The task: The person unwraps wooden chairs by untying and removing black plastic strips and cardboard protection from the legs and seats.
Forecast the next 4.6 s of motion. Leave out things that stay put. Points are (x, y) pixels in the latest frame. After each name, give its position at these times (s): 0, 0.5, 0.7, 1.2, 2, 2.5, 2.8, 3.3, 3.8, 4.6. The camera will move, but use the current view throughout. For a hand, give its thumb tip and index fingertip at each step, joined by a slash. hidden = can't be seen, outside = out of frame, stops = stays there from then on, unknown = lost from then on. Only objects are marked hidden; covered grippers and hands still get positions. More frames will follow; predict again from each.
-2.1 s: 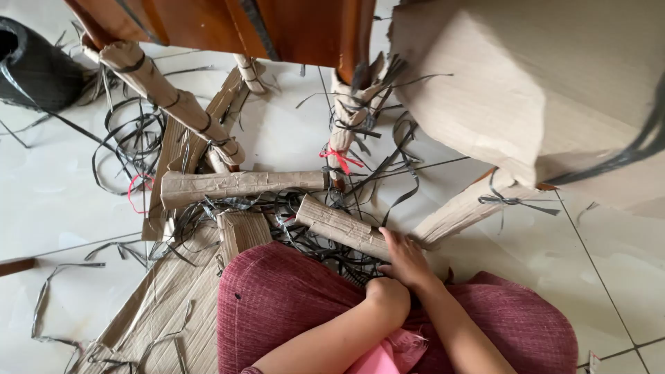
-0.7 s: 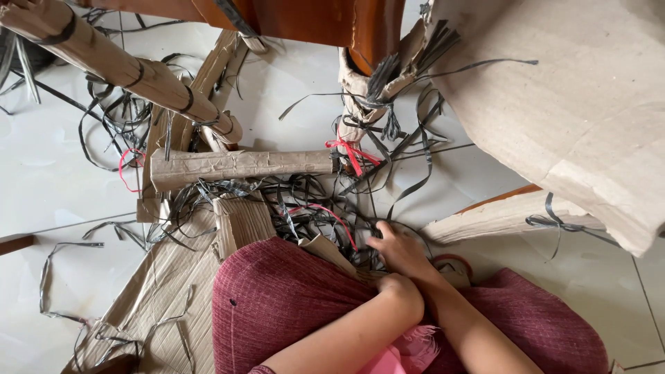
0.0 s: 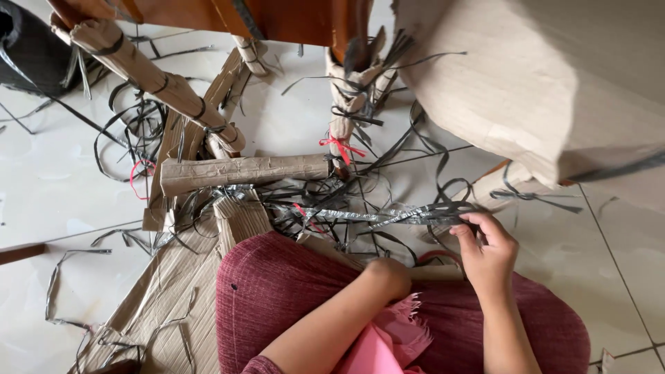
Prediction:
black plastic strip: (426, 215) (445, 221) (451, 223) (470, 241) (475, 261) (473, 246) (460, 254) (451, 251) (470, 233) (479, 218)
left hand: (408, 277)/(401, 276) (394, 210)/(415, 223) (412, 234)/(426, 253) (411, 228)/(408, 233) (445, 249)/(443, 244) (444, 236)/(444, 248) (448, 251)/(442, 256) (446, 246)/(444, 255) (423, 227)/(419, 225) (435, 210)/(429, 181)
right hand: (454, 220)/(459, 220) (472, 241)/(478, 238) (491, 235)/(485, 233) (577, 236)/(540, 231) (566, 234)/(532, 231) (513, 226)/(508, 222) (461, 236)/(478, 218) (454, 255)/(451, 254) (526, 242)/(523, 244) (490, 191)/(483, 184)

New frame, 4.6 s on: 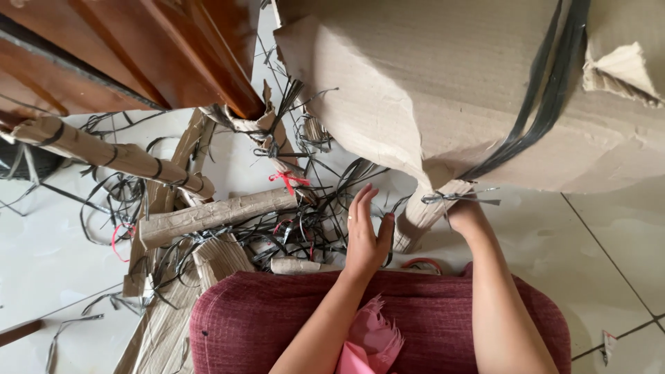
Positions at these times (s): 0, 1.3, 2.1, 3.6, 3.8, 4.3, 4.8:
black plastic strip: (447, 215) (426, 254) (438, 233) (431, 244) stops
left hand: (390, 216)/(378, 190) (415, 254)/(435, 237) (419, 244)/(430, 238) (431, 246)/(435, 248) (430, 247)/(435, 248) stops
right hand: (451, 187)/(443, 182) (433, 262)/(422, 256) (442, 232)/(435, 228) (432, 234)/(434, 228) stops

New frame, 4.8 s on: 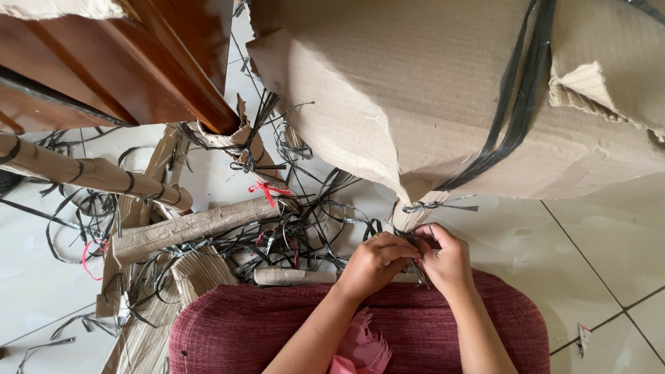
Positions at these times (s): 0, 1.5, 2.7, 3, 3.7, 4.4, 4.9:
right hand: (417, 240)/(414, 233) (417, 248)/(409, 241) (408, 245)/(406, 246) (401, 248)/(410, 253) (416, 233)/(411, 244) (408, 244)/(417, 245) (410, 251)/(415, 234)

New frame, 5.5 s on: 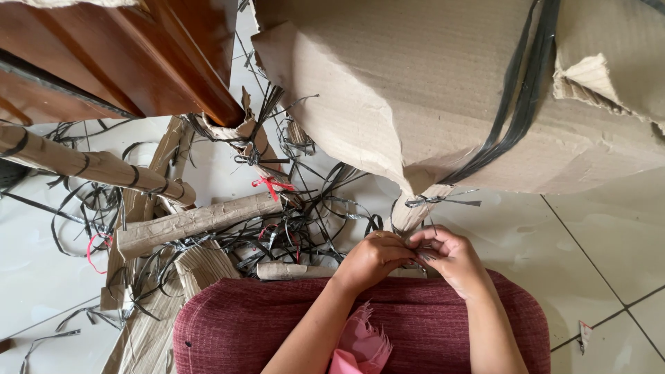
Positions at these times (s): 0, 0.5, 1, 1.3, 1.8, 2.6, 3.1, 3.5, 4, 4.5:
black plastic strip: (414, 243) (410, 239) (403, 233) (402, 233) (399, 229) (399, 232) stops
left hand: (414, 260)/(413, 255) (401, 243)/(401, 239) (387, 227)/(388, 232) (388, 226)/(388, 233) (384, 223)/(388, 230) (387, 226)/(388, 230) (387, 228)/(390, 231) (387, 227)/(391, 229) (389, 229)/(392, 232) (388, 232)/(391, 235)
right hand: (419, 261)/(414, 242) (428, 245)/(425, 238) (417, 240)/(413, 239) (396, 257)/(400, 264) (420, 242)/(420, 262) (399, 261)/(417, 282) (394, 269)/(431, 278) (396, 268)/(432, 277) (400, 261)/(432, 270) (397, 263)/(428, 275)

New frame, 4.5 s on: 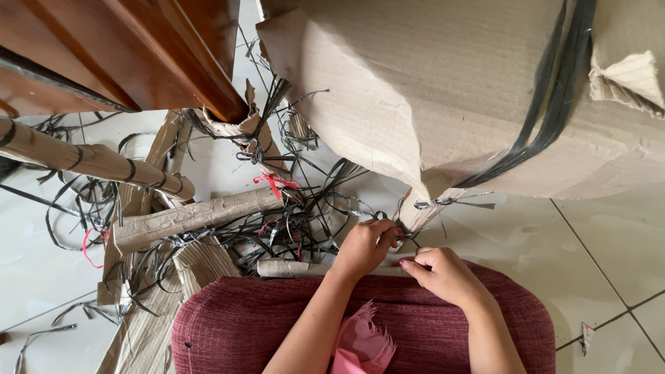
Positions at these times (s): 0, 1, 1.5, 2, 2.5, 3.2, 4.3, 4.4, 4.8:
left hand: (394, 233)/(396, 236) (396, 238)/(398, 235) (390, 239)/(395, 239) (394, 237)/(393, 237) (387, 228)/(393, 228) (400, 237)/(389, 229) (401, 236)/(387, 223) (403, 236)/(394, 235) (415, 248)/(411, 245)
right hand: (402, 265)/(433, 278) (399, 270)/(395, 270) (407, 270)/(417, 280) (408, 256)/(419, 268) (421, 239)/(424, 260) (427, 230)/(433, 251) (425, 235)/(437, 260) (426, 236)/(437, 260) (428, 242)/(436, 268)

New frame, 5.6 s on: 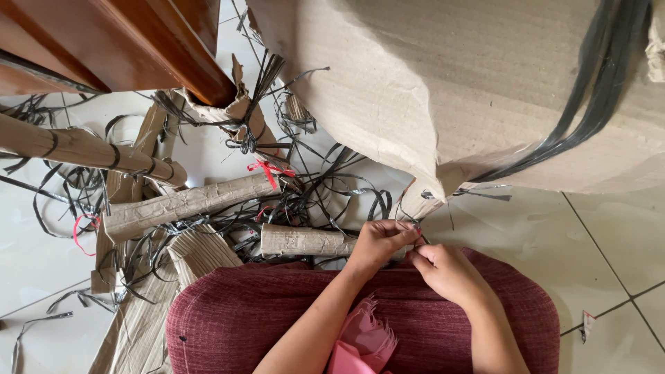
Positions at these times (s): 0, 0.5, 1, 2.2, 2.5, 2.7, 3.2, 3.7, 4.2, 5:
rolled cardboard sleeve: (343, 244) (343, 244) (343, 244) (343, 244) (343, 244) (343, 244) (343, 244) (343, 244) (318, 240) (308, 210)
left hand: (421, 233)/(422, 231) (417, 231)/(415, 225) (384, 224)/(378, 208) (409, 233)/(408, 229) (411, 231)/(407, 225) (412, 233)/(413, 225) (395, 228)/(392, 225) (392, 307)/(390, 304) (433, 335)/(430, 330) (399, 335)/(398, 332)
right hand: (413, 256)/(426, 278) (413, 233)/(419, 229) (413, 234)/(417, 226) (418, 228)/(418, 220) (418, 231)/(420, 218) (422, 232)/(424, 217) (441, 224)/(444, 220) (392, 278)/(393, 271) (320, 238)/(317, 219) (295, 207)/(299, 183)

